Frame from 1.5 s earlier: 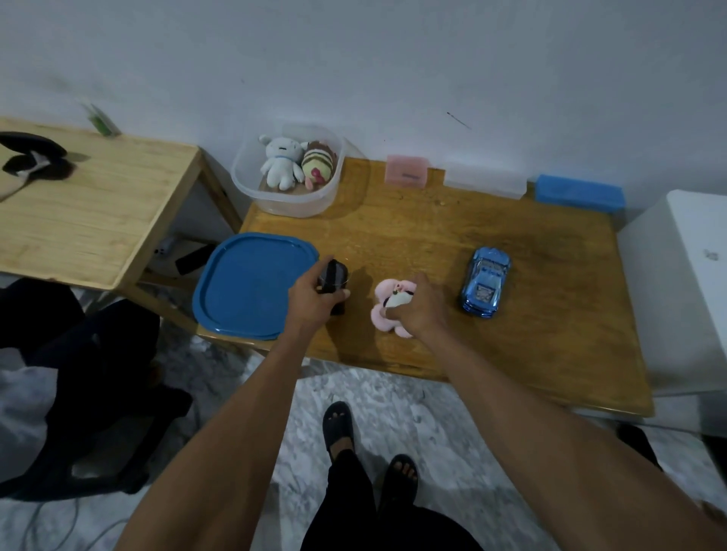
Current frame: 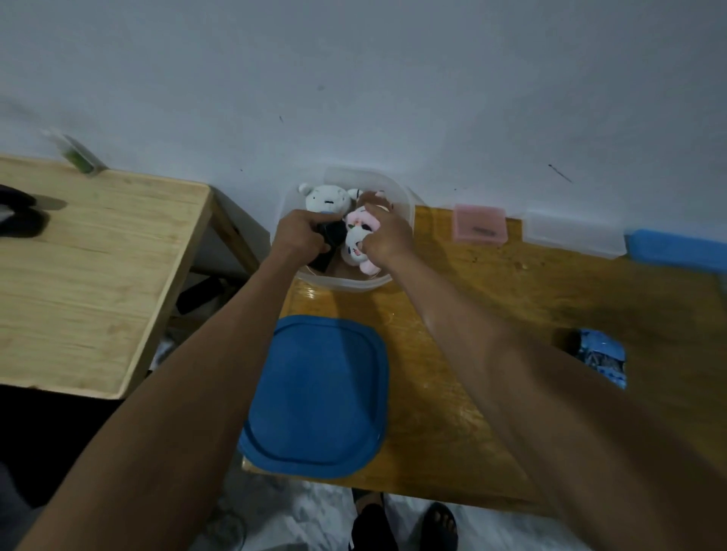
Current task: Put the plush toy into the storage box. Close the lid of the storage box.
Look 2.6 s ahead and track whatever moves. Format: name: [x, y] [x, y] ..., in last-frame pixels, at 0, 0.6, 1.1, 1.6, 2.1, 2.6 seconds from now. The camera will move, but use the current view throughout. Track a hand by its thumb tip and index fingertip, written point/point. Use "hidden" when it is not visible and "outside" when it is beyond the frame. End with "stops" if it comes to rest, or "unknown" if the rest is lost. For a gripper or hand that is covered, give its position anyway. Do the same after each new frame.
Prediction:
pink and white plush toy: [361, 240] [376, 246] [376, 246] [376, 246] hidden hidden
blue storage box lid: [317, 395] [317, 395] [317, 399] [344, 348] [353, 226] [344, 224]
left hand: [323, 248]/[335, 216] [313, 281]/[297, 250] [296, 392]/[266, 359] [323, 379]/[275, 316] [339, 248]/[296, 204] [329, 240]/[290, 207]
right hand: [366, 239]/[362, 205] [384, 255]/[389, 234] [360, 398]/[382, 369] [372, 363]/[419, 307] [382, 244]/[421, 201] [369, 242]/[409, 201]

